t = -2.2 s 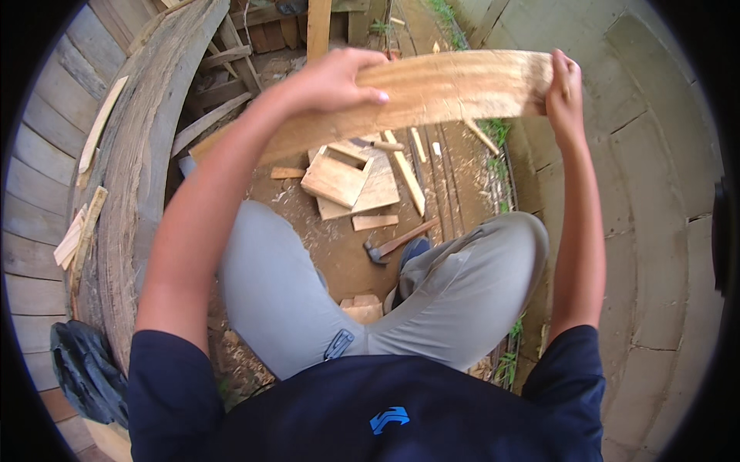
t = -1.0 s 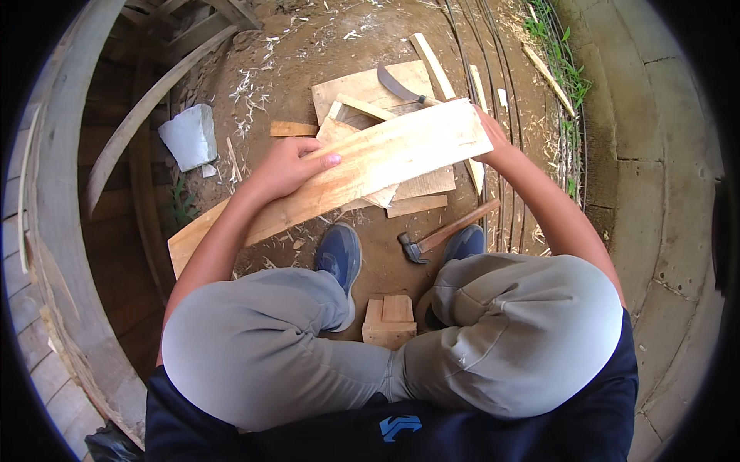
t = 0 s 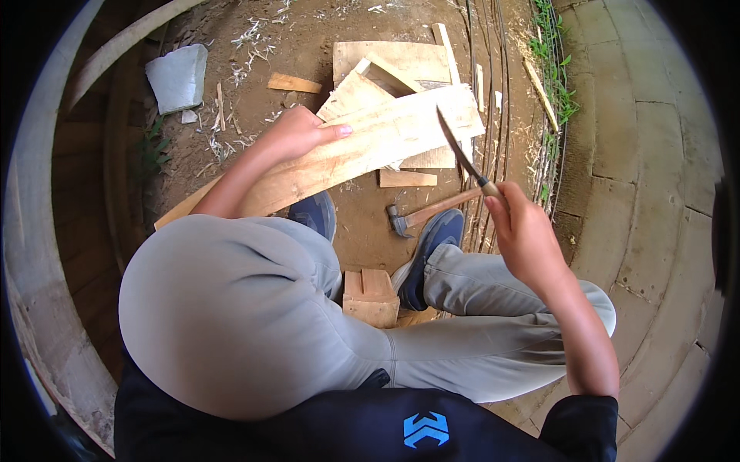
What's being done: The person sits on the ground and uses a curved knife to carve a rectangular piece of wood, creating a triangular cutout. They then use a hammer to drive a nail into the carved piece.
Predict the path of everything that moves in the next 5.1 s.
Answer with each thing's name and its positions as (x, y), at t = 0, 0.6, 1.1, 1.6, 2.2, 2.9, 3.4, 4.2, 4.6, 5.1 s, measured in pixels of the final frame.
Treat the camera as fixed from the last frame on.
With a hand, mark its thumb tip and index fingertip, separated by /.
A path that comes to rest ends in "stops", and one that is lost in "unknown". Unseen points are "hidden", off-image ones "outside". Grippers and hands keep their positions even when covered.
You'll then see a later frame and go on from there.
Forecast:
long light wooden plank: (330, 158) (340, 147) (341, 146) (342, 147) (338, 144) (269, 88) (261, 80) (291, 82) (330, 141) (340, 129)
curved knife with wooden handle: (478, 177) (445, 176) (444, 176) (426, 160) (432, 164) (497, 85) (438, 48) outside (533, 53) (445, 159)
small wooden box: (370, 90) (370, 90) (370, 90) (370, 90) (370, 90) (370, 90) (373, 115) (406, 14) stops
left hand: (351, 136)/(318, 147) (348, 129)/(309, 149) (349, 128)/(311, 147) (349, 128)/(311, 146) (351, 126)/(317, 146) (255, 70)/(243, 107) (244, 69)/(226, 107) (270, 82)/(256, 115) (357, 120)/(331, 126) (364, 111)/(322, 79)
right hand: (492, 199)/(498, 207) (465, 195)/(472, 194) (465, 197)/(473, 196) (466, 175)/(464, 179) (466, 171)/(466, 171) (446, 108)/(469, 130) (414, 99)/(425, 85) (432, 20)/(450, 22) (524, 73)/(527, 86) (442, 184)/(451, 185)

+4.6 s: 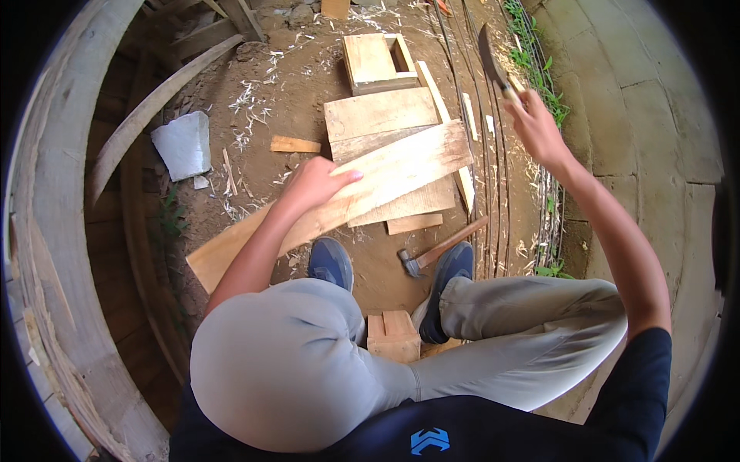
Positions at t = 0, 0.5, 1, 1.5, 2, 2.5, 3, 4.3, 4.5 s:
long light wooden plank: (335, 199) (343, 185) (341, 182) (341, 181) (342, 180) (340, 169) (339, 142) stops
curved knife with wooden handle: (503, 83) (430, 207) (422, 193) (413, 194) (411, 193) (415, 194) (411, 175) (409, 181) (411, 182)
left hand: (356, 177)/(334, 183) (362, 165)/(318, 140) (362, 161)/(318, 137) (361, 158)/(325, 136) (414, 198)/(405, 222) (310, 207)/(304, 148) (390, 178)/(377, 188) (418, 190)/(412, 212) (420, 191)/(410, 213)
right hand: (503, 99)/(508, 109) (443, 226)/(452, 224) (430, 213)/(439, 214) (424, 225)/(426, 218) (420, 221)/(424, 217) (418, 217)/(423, 215) (411, 201)/(415, 200) (446, 247)/(439, 235) (447, 252)/(442, 235)

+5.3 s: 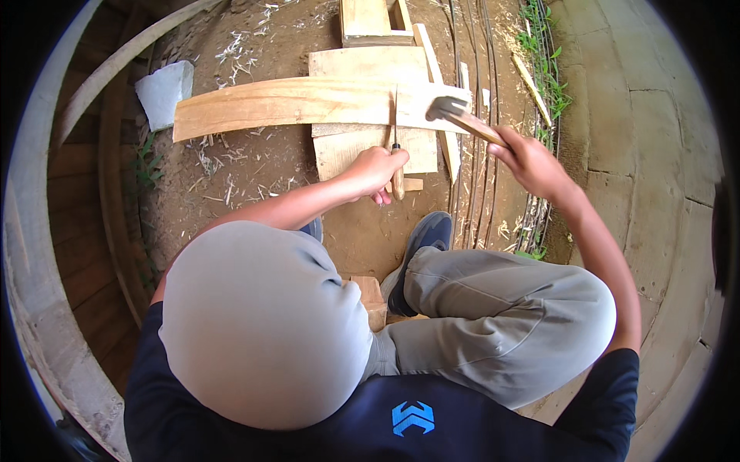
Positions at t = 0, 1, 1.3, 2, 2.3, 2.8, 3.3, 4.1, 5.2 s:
claw hammer with wooden handle: (472, 125) (457, 114) (462, 115) (444, 133) (444, 130) (457, 117) (455, 110) (448, 108) (436, 103)
left hand: (404, 155)/(392, 177) (409, 153)/(396, 179) (409, 153)/(398, 179) (411, 157)/(397, 184) (411, 158)/(398, 184) (410, 156)/(399, 182) (412, 152)/(399, 180) (416, 144)/(406, 172) (412, 137)/(410, 168)
right hand: (493, 149)/(499, 142) (463, 140)/(471, 133) (464, 141)/(473, 136) (459, 155)/(466, 147) (463, 151)/(469, 144) (460, 144)/(470, 141) (460, 136)/(471, 135) (458, 131)/(468, 129) (452, 124)/(467, 125)

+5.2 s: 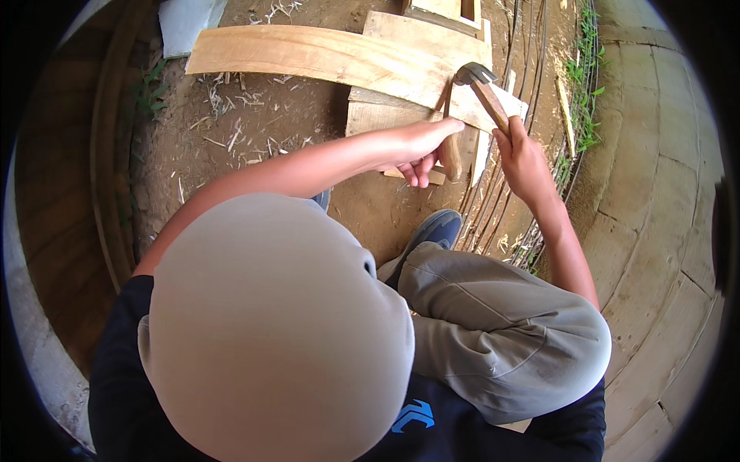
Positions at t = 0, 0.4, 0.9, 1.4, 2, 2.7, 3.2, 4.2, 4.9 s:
curved knife with wooden handle: (447, 125) (447, 123) (448, 120) (447, 105) (450, 125) (452, 114) (453, 113) (452, 93) (448, 92)
claw hammer with wooden handle: (491, 105) (491, 105) (493, 103) (494, 103) (494, 103) (497, 100) (486, 107) (494, 94) (496, 89)
left hand: (458, 131)/(442, 161) (447, 181)/(459, 149) (466, 178)/(474, 159) (469, 176)/(466, 167) (495, 204)/(471, 190) (510, 183)/(475, 176) (512, 175)/(482, 174) (522, 142)/(492, 149) (527, 139)/(494, 149)

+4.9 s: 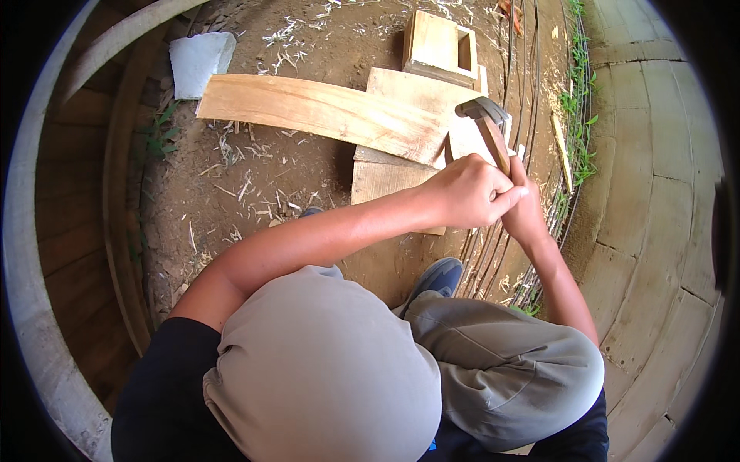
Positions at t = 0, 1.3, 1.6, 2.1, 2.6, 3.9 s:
curved knife with wooden handle: (449, 152) (456, 163) (455, 155) (451, 153) (452, 151) (455, 138)
claw hammer with wooden handle: (495, 141) (494, 161) (494, 162) (495, 160) (488, 151) (493, 144)
left hand: (522, 194)/(492, 205) (488, 231)/(456, 229) (484, 217)/(455, 217) (481, 215)/(452, 217) (488, 207)/(461, 212) (498, 188)/(475, 195)

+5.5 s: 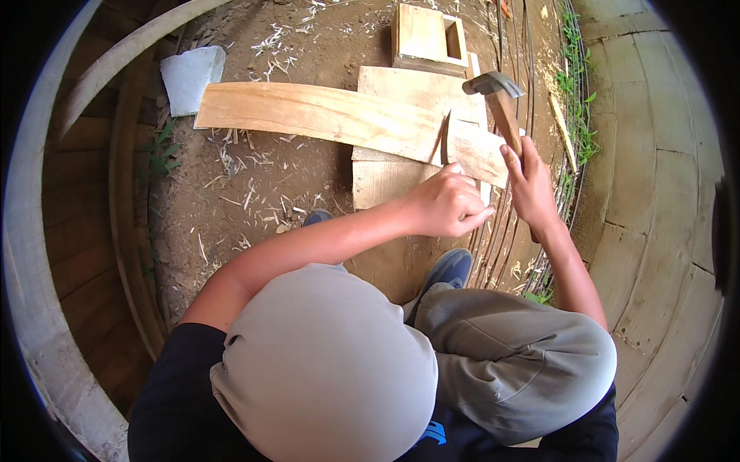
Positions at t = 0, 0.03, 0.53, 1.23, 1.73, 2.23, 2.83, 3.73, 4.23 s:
long light wooden plank: (360, 119) (360, 119) (370, 124) (372, 125) (371, 129) (371, 129) (364, 123) stops
curved knife with wooden handle: (445, 150) (444, 154) (458, 119) (458, 156) (458, 162) (445, 169) (438, 169) stops
claw hammer with wooden handle: (506, 120) (509, 122) (502, 141) (482, 160) (479, 160) (480, 159) (498, 155) (508, 147) (499, 150)
left hand: (486, 213)/(458, 217) (483, 217)/(455, 220) (469, 158)/(439, 178) (435, 171)/(407, 188) (444, 186)/(417, 203) (441, 211)/(419, 218) (458, 219)/(432, 230) (468, 221)/(437, 230) (478, 217)/(448, 228)
right hand: (504, 148)/(514, 158) (505, 148)/(516, 158) (501, 164)/(506, 172) (471, 186)/(491, 185) (470, 185)/(491, 187) (470, 185)/(490, 184) (505, 179)/(505, 180) stops

